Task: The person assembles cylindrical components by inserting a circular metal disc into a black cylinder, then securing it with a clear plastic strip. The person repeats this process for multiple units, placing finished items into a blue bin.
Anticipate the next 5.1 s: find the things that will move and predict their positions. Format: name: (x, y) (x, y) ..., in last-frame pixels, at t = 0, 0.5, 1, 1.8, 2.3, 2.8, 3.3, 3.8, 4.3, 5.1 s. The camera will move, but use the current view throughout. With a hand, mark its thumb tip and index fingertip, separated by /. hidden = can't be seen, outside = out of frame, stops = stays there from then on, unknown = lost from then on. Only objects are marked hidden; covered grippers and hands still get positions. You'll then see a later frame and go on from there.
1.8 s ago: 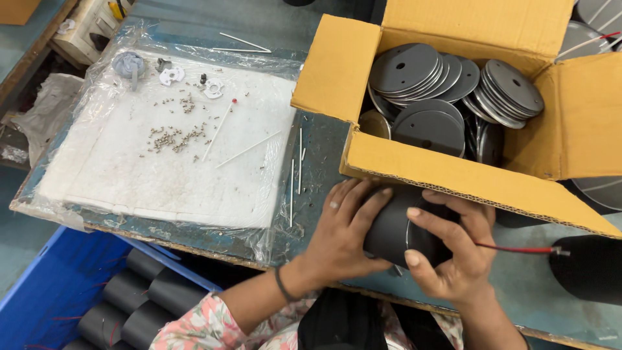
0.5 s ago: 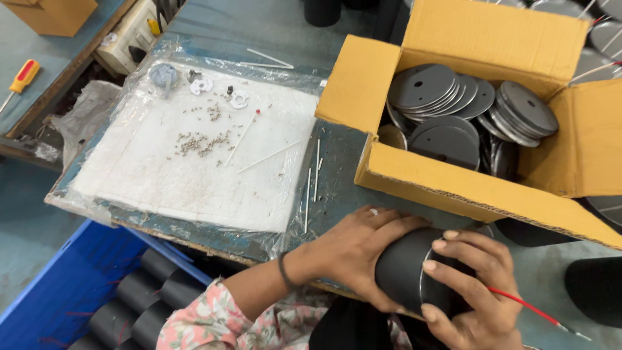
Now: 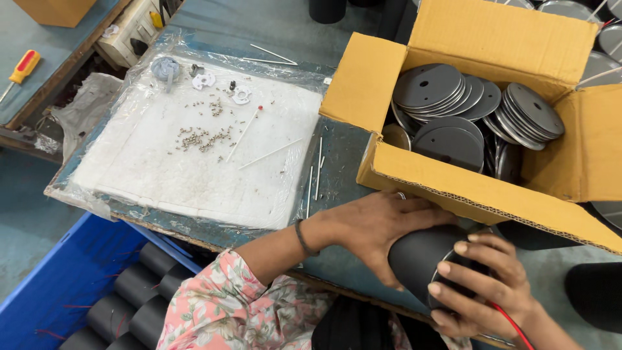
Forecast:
black cylinder housing with wires: (420, 259) (433, 260) (429, 259) (424, 270) (407, 253) (382, 256) (377, 251) (398, 265) (400, 259) (398, 264)
dark round metal disc cap: (459, 277) (475, 272) (487, 280) (468, 290) (446, 272) (408, 279) (400, 272) (428, 290) (448, 297) (446, 300)
shiny flat strip tool with pins: hidden hidden hidden hidden (481, 239) (459, 241) (467, 286) (498, 296) (482, 293) (473, 286)
left hand: (400, 287)/(454, 217) (416, 292)/(451, 214) (427, 301)/(453, 228) (417, 308)/(441, 230) (390, 294)/(412, 213) (381, 299)/(387, 222) (381, 295)/(385, 216) (392, 305)/(410, 233) (401, 306)/(427, 243) (405, 309)/(425, 247)
right hand: (431, 305)/(434, 288) (449, 299)/(458, 270) (472, 300)/(481, 266) (439, 308)/(459, 273) (437, 313)/(459, 281) (427, 273)/(448, 236) (458, 300)/(478, 277) (482, 324)/(496, 279) (470, 314)/(480, 275) (454, 314)/(476, 282)

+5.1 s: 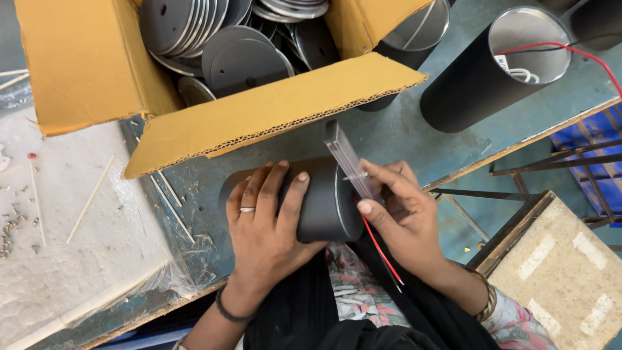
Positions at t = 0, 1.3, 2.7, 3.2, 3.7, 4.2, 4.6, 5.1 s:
black cylinder housing with wires: (296, 201) (276, 187) (289, 198) (296, 202) (303, 204) (290, 197) (280, 192) (281, 188)
dark round metal disc cap: (350, 199) (310, 187) (338, 192) (358, 204) (370, 206) (324, 194) (315, 186) (308, 185)
shiny flat strip tool with pins: (358, 175) (299, 231) (334, 219) (364, 190) (378, 205) (334, 209) (315, 216) (302, 211)
left hand: (331, 228)/(303, 173) (295, 227)/(288, 191) (323, 234)/(296, 176) (338, 239)/(324, 182) (342, 231)/(340, 193) (318, 235)/(283, 171) (305, 226)/(288, 175) (292, 217)/(278, 173)
right hand: (362, 206)/(363, 166) (323, 210)/(297, 208) (339, 227)/(335, 196) (363, 197)/(376, 150) (377, 180)/(381, 153) (341, 219)/(327, 200) (330, 213)/(301, 200) (322, 211)/(291, 197)

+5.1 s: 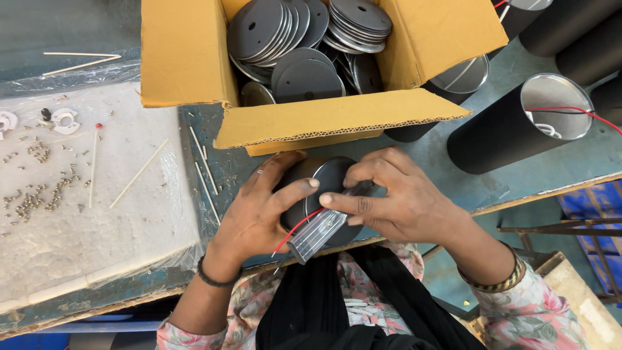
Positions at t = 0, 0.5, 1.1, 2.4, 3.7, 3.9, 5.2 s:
black cylinder housing with wires: (311, 194) (311, 192) (313, 195) (309, 188) (322, 211) (318, 199) (340, 202)
dark round metal disc cap: (336, 196) (331, 192) (340, 193) (335, 190) (367, 224) (348, 205) (373, 206)
shiny flat strip tool with pins: (332, 216) (333, 189) (357, 198) (327, 202) (376, 231) (360, 214) (399, 154)
left hand: (314, 225)/(313, 179) (321, 232)/(302, 158) (336, 227)/(307, 164) (324, 230)/(305, 158) (343, 255)/(347, 212) (335, 236)/(326, 183) (344, 252)/(349, 159)
right hand: (346, 222)/(324, 202) (340, 207)/(332, 170) (347, 192)/(355, 142) (341, 209)/(337, 174) (379, 221)/(389, 185) (352, 228)/(368, 192) (391, 253)/(390, 170)

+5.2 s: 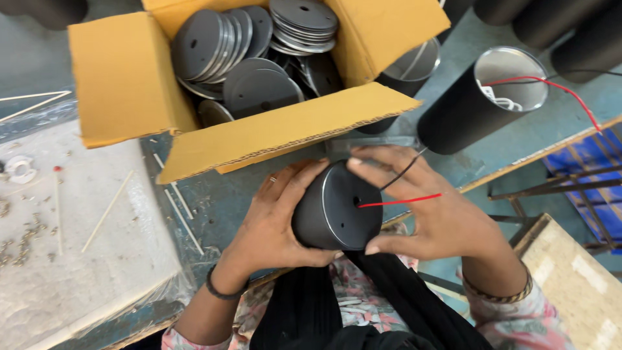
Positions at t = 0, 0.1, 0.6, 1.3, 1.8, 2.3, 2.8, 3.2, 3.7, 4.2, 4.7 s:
black cylinder housing with wires: (319, 206) (323, 208) (331, 215) (336, 212) (332, 201) (312, 203) (301, 219) (279, 215) (280, 183) (277, 190) (286, 189)
dark round metal disc cap: (352, 204) (358, 207) (370, 214) (375, 211) (367, 199) (349, 207) (342, 217) (330, 224) (327, 186) (320, 197) (329, 189)
left hand: (331, 254)/(319, 162) (335, 256)/(329, 163) (338, 261)/(345, 168) (344, 259)/(348, 165) (347, 242)/(338, 160) (327, 242)/(316, 171) (315, 255)/(290, 205) (286, 246)/(278, 178) (289, 214)/(271, 155) (288, 222)/(270, 159) (303, 213)/(274, 161)
right hand: (375, 249)/(361, 167) (371, 257)/(350, 178) (384, 262)/(351, 214) (387, 259)/(357, 211) (379, 247)/(346, 198) (359, 254)/(330, 205) (355, 266)/(324, 218) (350, 267)/(311, 230) (342, 231)/(307, 194) (342, 231)/(309, 215) (337, 235)/(309, 187)

